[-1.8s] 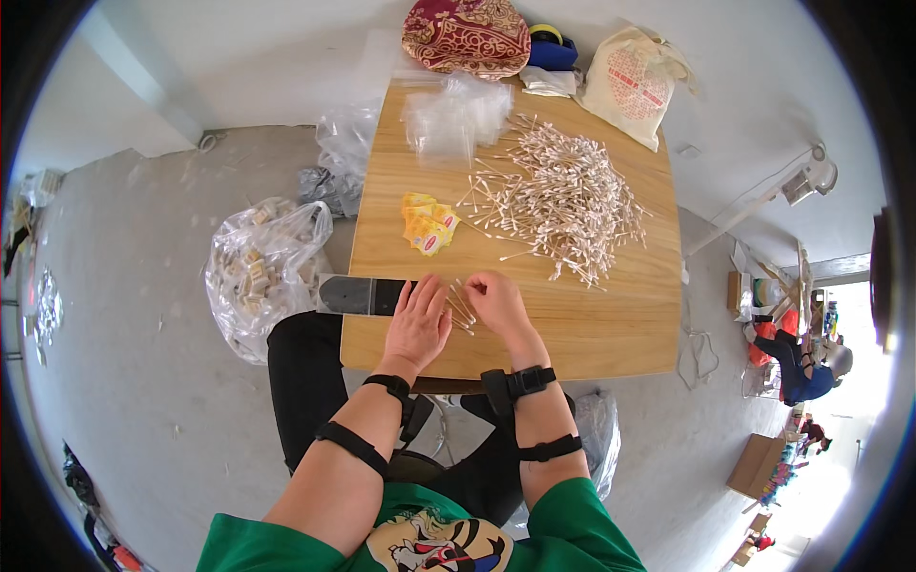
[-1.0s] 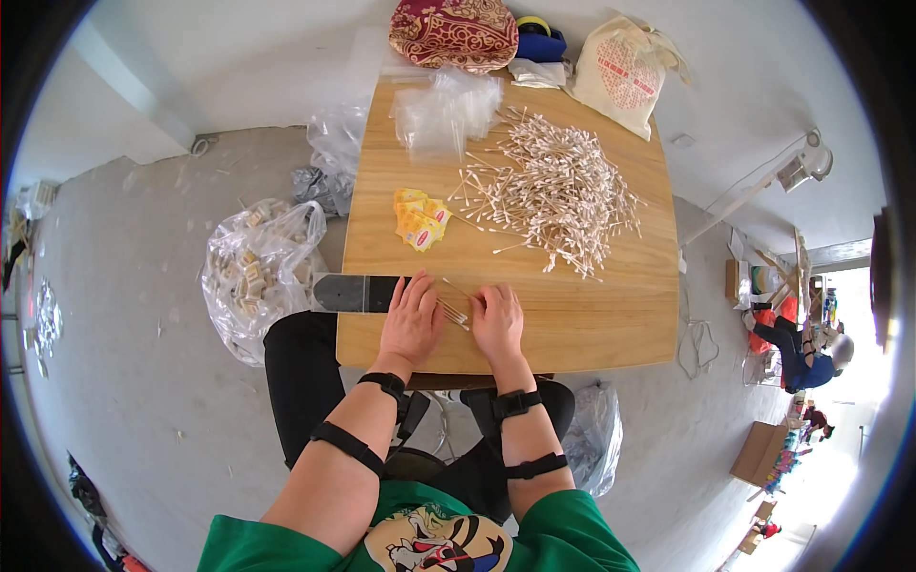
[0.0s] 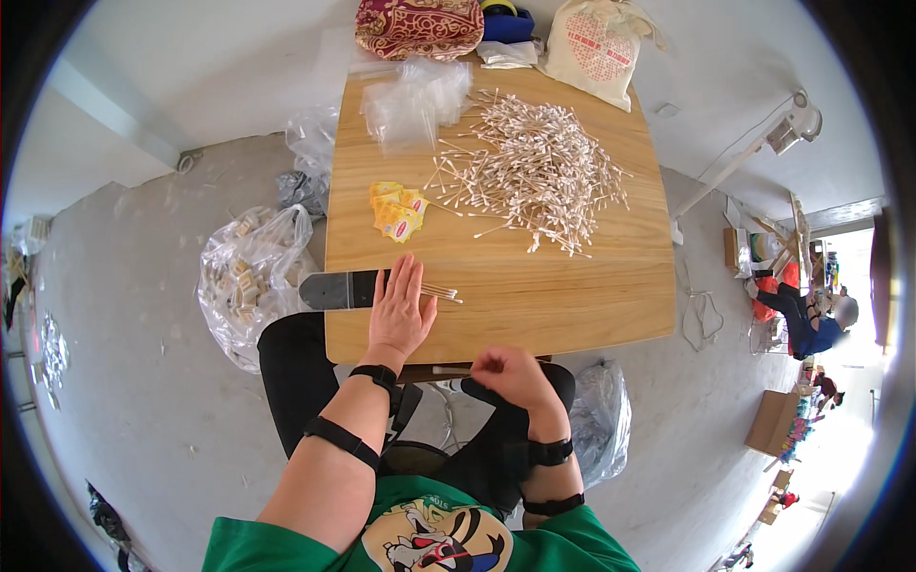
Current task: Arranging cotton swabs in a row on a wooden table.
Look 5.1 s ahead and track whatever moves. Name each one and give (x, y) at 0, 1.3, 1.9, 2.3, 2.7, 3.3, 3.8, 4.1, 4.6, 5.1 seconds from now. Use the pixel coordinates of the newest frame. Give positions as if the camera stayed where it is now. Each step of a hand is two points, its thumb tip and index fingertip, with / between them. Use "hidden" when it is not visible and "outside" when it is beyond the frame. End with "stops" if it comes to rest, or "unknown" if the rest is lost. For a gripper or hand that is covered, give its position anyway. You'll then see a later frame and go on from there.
right hand: (474, 374)/(476, 372) (459, 271)/(459, 267) (465, 269)/(465, 267) (488, 225)/(490, 223) (466, 254)/(468, 245) (487, 248)/(490, 246) (461, 250)/(458, 242) (461, 256)/(461, 253) (461, 258)/(462, 250) (479, 253)/(480, 251)

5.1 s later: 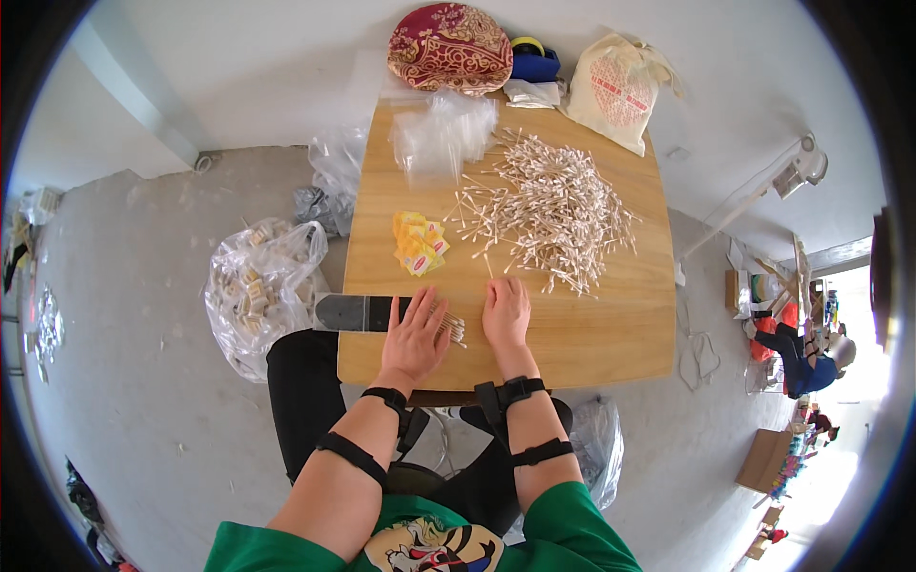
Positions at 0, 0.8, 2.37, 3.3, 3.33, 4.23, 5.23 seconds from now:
bunch of cotton swabs: (452, 326) (453, 327) (452, 323) (452, 311) (452, 311) (444, 312) (433, 312)
left hand: (447, 331)/(443, 303) (448, 331)/(444, 300) (449, 331)/(445, 300) (449, 326)/(444, 295) (449, 325)/(443, 294) (448, 336)/(435, 299) (380, 314)/(365, 305)
right hand: (490, 288)/(491, 286) (484, 268)/(489, 265) (476, 294)/(480, 295) (450, 330)/(467, 302) (449, 329)/(466, 301) (442, 327)/(455, 294) (441, 327)/(451, 294)

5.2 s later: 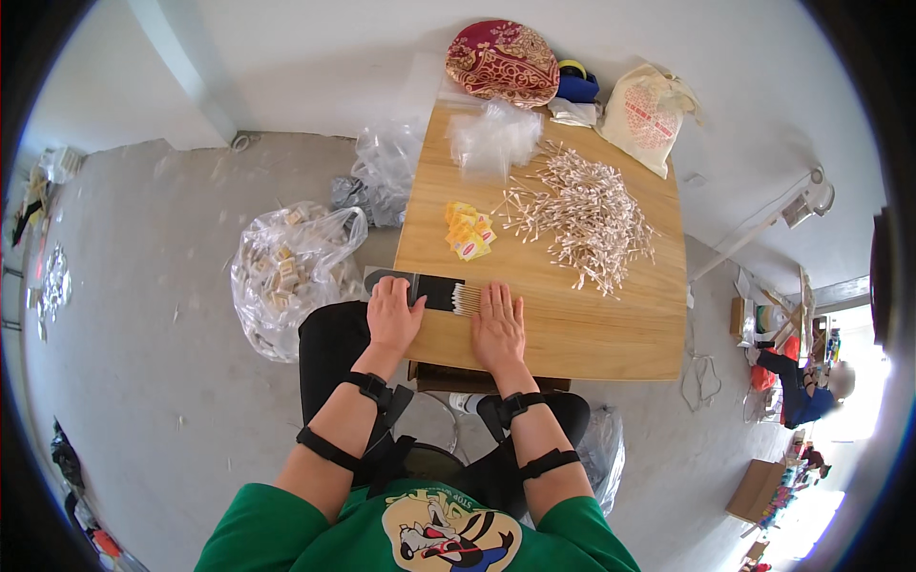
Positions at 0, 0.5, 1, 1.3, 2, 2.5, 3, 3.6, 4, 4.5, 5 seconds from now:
bunch of cotton swabs: (469, 299) (442, 296) (413, 289) (411, 293) stops
yellow label card: hidden hidden hidden hidden (476, 251) (477, 250) (475, 251) (485, 250) (436, 288) (409, 293) (403, 289)
left hand: (419, 296)/(406, 286) (409, 297)/(403, 298) (413, 298)/(406, 301) (384, 267)/(395, 253) unknown
right hand: (474, 314)/(487, 284) (450, 311)/(459, 279) (423, 306)/(431, 275) (422, 314)/(447, 279) (412, 316)/(434, 277) (475, 259)/(494, 246) (485, 253)/(493, 256) (502, 251)/(503, 249) (455, 287)/(455, 285) (431, 291)/(433, 290) (450, 288)/(456, 283)

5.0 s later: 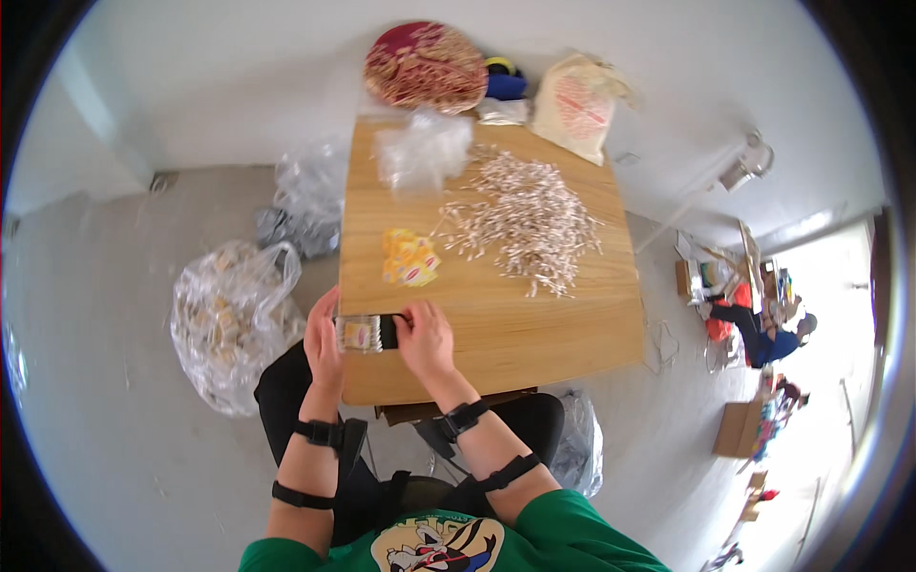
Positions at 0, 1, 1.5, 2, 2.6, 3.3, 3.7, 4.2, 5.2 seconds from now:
left hand: (325, 317)/(336, 295) (431, 339)/(424, 309) (427, 338)/(425, 313) (434, 340)/(429, 323) (442, 347)/(447, 326) (440, 348)/(447, 333) (441, 348)/(441, 344) (444, 354)/(445, 349) (438, 345)/(437, 322)
right hand: (404, 319)/(410, 313) (467, 343)/(482, 317) (458, 349)/(464, 335) (477, 325)/(480, 325) (476, 332)/(478, 329) (496, 326)/(499, 324) (473, 321)/(475, 317) (484, 327)/(485, 323) (461, 327)/(462, 321)

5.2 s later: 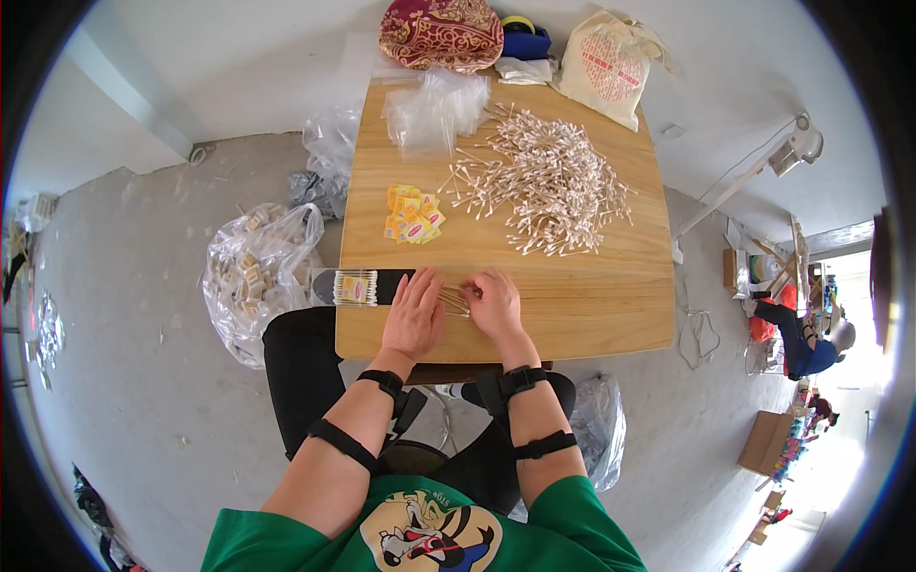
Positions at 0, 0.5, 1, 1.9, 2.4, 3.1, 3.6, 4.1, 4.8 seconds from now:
left hand: (441, 306)/(440, 282) (445, 307)/(446, 282) (439, 304)/(440, 287) (434, 313)/(421, 278) (436, 316)/(424, 280) stops
right hand: (468, 290)/(470, 283) (475, 289)/(476, 287) (521, 270)/(532, 260) (494, 276)/(494, 261) (488, 281)/(490, 280) (484, 278)/(483, 273) (473, 286)/(476, 281) (510, 304)/(516, 293) (481, 279)/(477, 273)

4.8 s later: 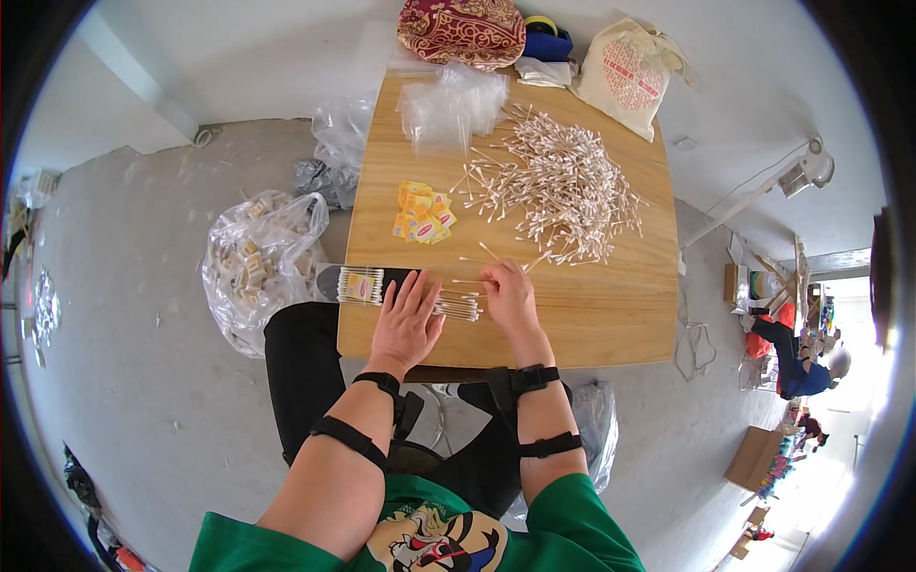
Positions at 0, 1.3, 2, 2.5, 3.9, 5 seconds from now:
right hand: (488, 283)/(484, 277) (484, 341)/(487, 340) (487, 265)/(490, 262) (479, 280)/(474, 277) (480, 305)/(486, 280) (446, 315)/(460, 277)

